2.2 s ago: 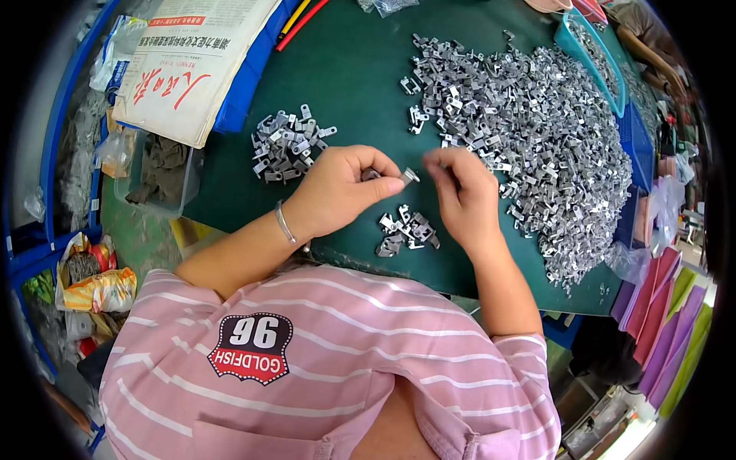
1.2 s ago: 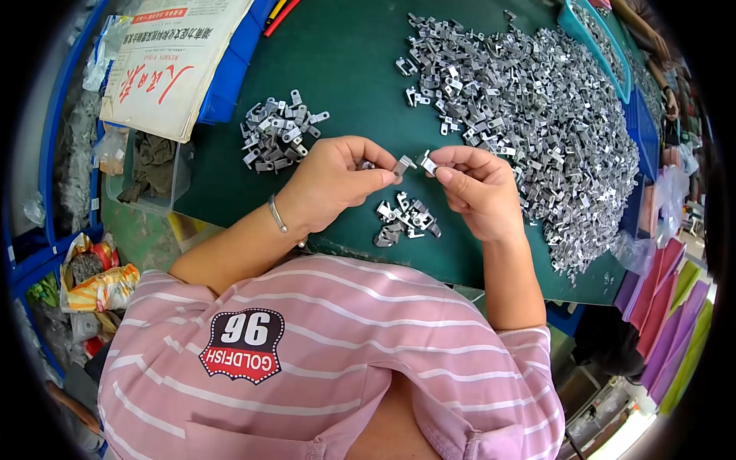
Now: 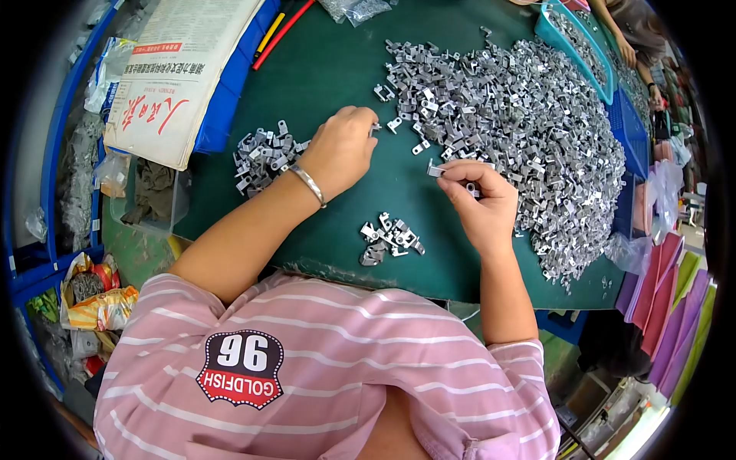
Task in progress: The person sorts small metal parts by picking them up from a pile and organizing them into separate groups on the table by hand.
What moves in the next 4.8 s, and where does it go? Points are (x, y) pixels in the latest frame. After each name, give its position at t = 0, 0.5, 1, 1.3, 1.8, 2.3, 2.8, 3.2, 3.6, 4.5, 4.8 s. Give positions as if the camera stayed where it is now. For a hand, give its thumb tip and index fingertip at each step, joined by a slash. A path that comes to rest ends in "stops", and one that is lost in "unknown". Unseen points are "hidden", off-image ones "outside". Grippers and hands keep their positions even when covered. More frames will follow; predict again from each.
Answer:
handful of metal brackets: (367, 188) (372, 168) (354, 160) (356, 167) (341, 181) hidden hidden hidden (365, 172) (368, 178) hidden
handful of metal brackets: (473, 190) (479, 202) (469, 201) (463, 199) (467, 201) (459, 171) (471, 214) hidden hidden hidden hidden
small metal bracket: (375, 127) (399, 171) (391, 165) (402, 174) hidden hidden hidden hidden hidden hidden hidden
small metal bracket: (421, 146) (421, 146) (423, 147) (441, 174) hidden hidden hidden hidden hidden hidden hidden
small metal bracket: hidden hidden hidden hidden (423, 154) (423, 164) (447, 190) hidden hidden hidden hidden
small metal bracket: (394, 124) (394, 124) (394, 124) (394, 124) (394, 124) (394, 121) (380, 166) (377, 175) (399, 172) hidden hidden
small metal bracket: hidden hidden hidden hidden hidden hidden hidden (432, 135) (433, 159) hidden hidden
left hand: (370, 136)/(372, 121) (389, 176)/(398, 172) (375, 161)/(384, 153) (381, 164)/(388, 155) (354, 143)/(367, 156) (391, 129)/(386, 123) (371, 168)/(388, 152) (372, 168)/(362, 161) (385, 177)/(383, 171) (393, 159)/(398, 160) (413, 135)/(416, 122)
right hand: (443, 182)/(446, 175) (480, 186)/(483, 177) (428, 149)/(430, 143) (446, 169)/(441, 158) (456, 169)/(448, 168) (435, 164)/(434, 157) (452, 185)/(449, 176) (436, 135)/(442, 137) (445, 154)/(440, 154) (457, 162)/(461, 154) (448, 177)/(453, 172)

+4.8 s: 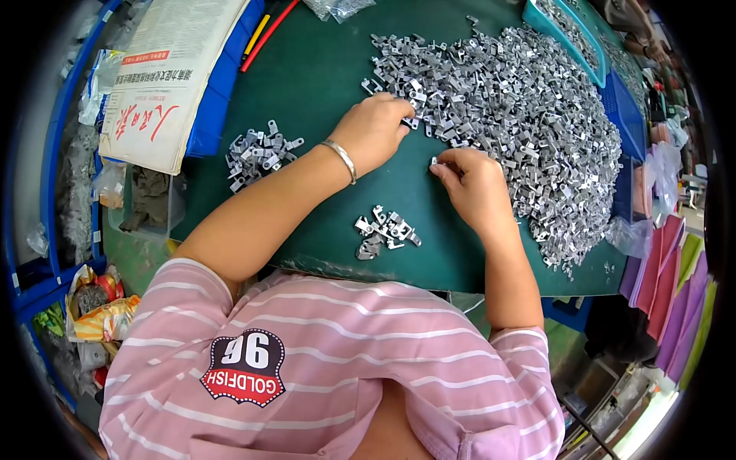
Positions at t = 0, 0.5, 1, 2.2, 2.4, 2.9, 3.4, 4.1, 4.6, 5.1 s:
handful of metal brackets: hidden hidden hidden (361, 197) (410, 211) (401, 203) (394, 198) (406, 155) (423, 177) (392, 190)
handful of metal brackets: hidden hidden (468, 200) (495, 211) (487, 214) (470, 220) (476, 214) (484, 206) (480, 220) (489, 232)
small metal bracket: (411, 121) (381, 175) (384, 167) hidden hidden hidden hidden hidden hidden hidden
left hand: (403, 128)/(405, 114) (377, 156)/(374, 153) (383, 178)/(370, 166) (382, 178)/(394, 181) (448, 233)/(459, 240) outside (421, 204)/(416, 200) (426, 161)/(418, 157) (436, 177)/(437, 172) (424, 200)/(428, 189)
right hand: (440, 167)/(444, 162) (451, 175)/(450, 161) (449, 197)/(454, 190) (492, 189)/(486, 192) (444, 183)/(451, 172) (465, 189)/(450, 180) (437, 204)/(428, 195) (460, 197)/(456, 190) (457, 213)/(460, 200) (494, 208)/(489, 210)

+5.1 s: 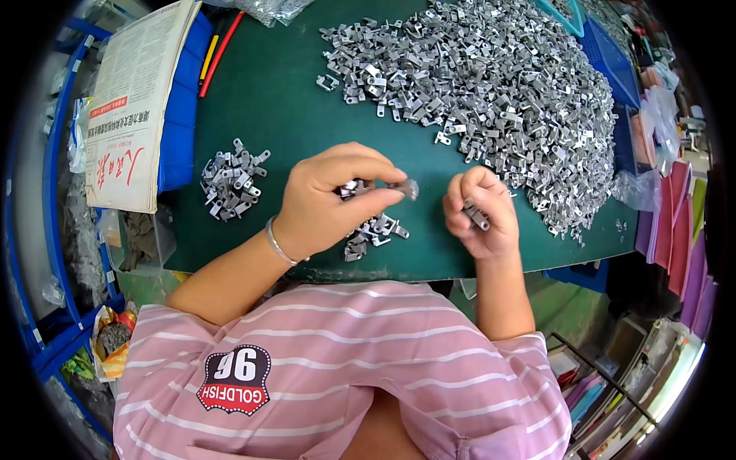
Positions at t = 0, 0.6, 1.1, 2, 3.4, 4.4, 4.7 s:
handful of metal brackets: (354, 189) (331, 198) (327, 170) (325, 174) hidden hidden hidden
handful of metal brackets: (475, 214) hidden hidden (394, 212) (518, 294) hidden hidden
small metal bracket: (443, 138) (443, 138) (402, 142) (360, 189) hidden hidden hidden
left hand: (392, 192)/(392, 181) (346, 157)/(353, 170) (358, 164)/(359, 168) (360, 168)/(358, 177) (346, 187)/(357, 176) (346, 259)/(353, 209) (357, 247)/(355, 208)
right hand: (476, 186)/(471, 189) (451, 143)/(454, 139) (418, 146)/(413, 142) (388, 164)/(377, 170) (531, 285)/(526, 283) (463, 203)/(468, 187) (369, 263)/(384, 190)

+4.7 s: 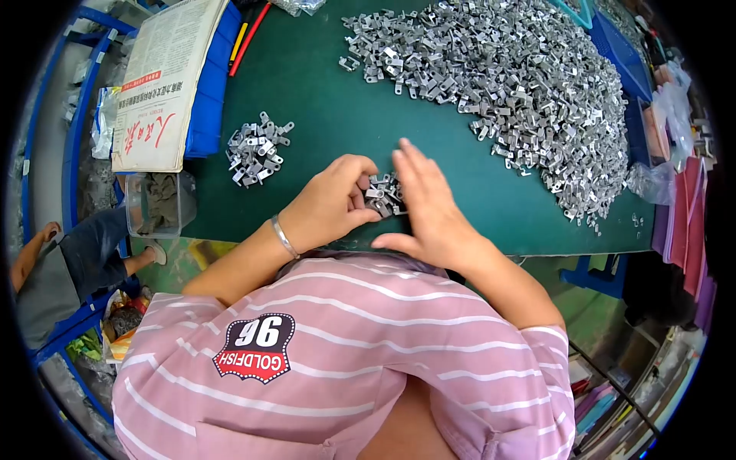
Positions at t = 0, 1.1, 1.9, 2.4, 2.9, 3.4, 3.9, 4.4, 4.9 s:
small pile of metal brackets: (385, 195) hidden hidden (448, 175) (560, 284) hidden hidden hidden hidden
small metal bracket: hidden hidden hidden hidden hidden hidden hidden (495, 144) (447, 173)
left hand: (373, 213)/(372, 173) (328, 192)/(325, 189) (329, 193)/(326, 189) (331, 193)/(329, 189) (335, 192)/(332, 189) (323, 136)/(320, 102) (368, 122)/(373, 95) (381, 118)/(386, 98) (419, 179)/(424, 153)
right hand: (384, 229)/(399, 153) (374, 237)/(366, 212) (405, 175)/(407, 166) (447, 183)/(456, 168) (574, 272)/(571, 266) (576, 265)/(587, 268) (388, 114)/(384, 78) (490, 155)/(492, 139) (450, 179)/(451, 165)

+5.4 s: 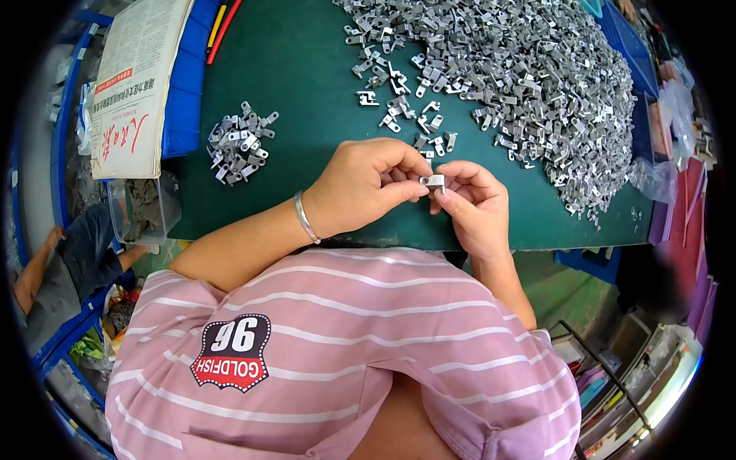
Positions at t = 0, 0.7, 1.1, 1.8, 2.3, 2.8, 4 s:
small metal bracket: (434, 182) (392, 195) (398, 187) (379, 195) stops
small metal bracket: hidden (432, 156) (430, 181) (404, 203) stops
small metal bracket: hidden hidden hidden hidden (402, 152) (404, 169) hidden
small metal bracket: hidden hidden (418, 143) (419, 143) (423, 157) (422, 171) hidden
left hand: (420, 192)/(422, 174) (379, 195)/(381, 189) (390, 192)/(390, 180) (372, 193)/(366, 187) (391, 148)/(393, 141) (389, 177)/(391, 148) (378, 190)/(384, 188)
right hand: (439, 191)/(440, 169) (436, 168)/(444, 156) (442, 184)/(446, 174) (424, 167)/(428, 156) (423, 171)/(445, 137) (433, 182)/(443, 171) (445, 158)/(454, 157)

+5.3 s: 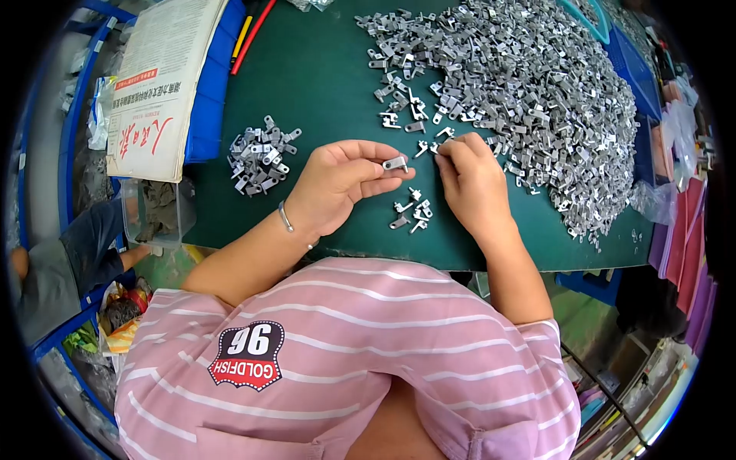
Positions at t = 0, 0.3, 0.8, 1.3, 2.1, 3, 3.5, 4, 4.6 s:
small metal bracket: (396, 163) (404, 170) (409, 182) hidden hidden hidden hidden hidden hidden
small metal bracket: (436, 148) (437, 173) (425, 186) hidden hidden hidden hidden hidden hidden
small metal bracket: hidden (420, 148) (420, 148) (422, 147) (435, 171) hidden hidden hidden hidden
small metal bracket: hidden hidden hidden (449, 149) (453, 169) (440, 159) (420, 180) hidden hidden
small metal bracket: hidden hidden hidden hidden (414, 127) (414, 127) (414, 127) (423, 135) (418, 166)
small metal bracket: hidden hidden hidden hidden hidden hidden hidden (384, 126) (372, 137)
left hand: (377, 166)/(395, 154) (391, 171)/(402, 161) (396, 178)/(397, 171) (420, 156)/(422, 141) (424, 178)/(430, 160) (245, 143)/(246, 130) (368, 138)/(375, 124) (378, 136)/(382, 119) (363, 143)/(363, 131)
right hand: (442, 158)/(445, 153) (449, 175)/(440, 174) (441, 190)/(437, 185) (466, 152)/(453, 137) (463, 177)/(463, 169) (447, 150)/(441, 145) (434, 173)/(432, 168) (433, 139)/(431, 128) (429, 164)/(425, 156)

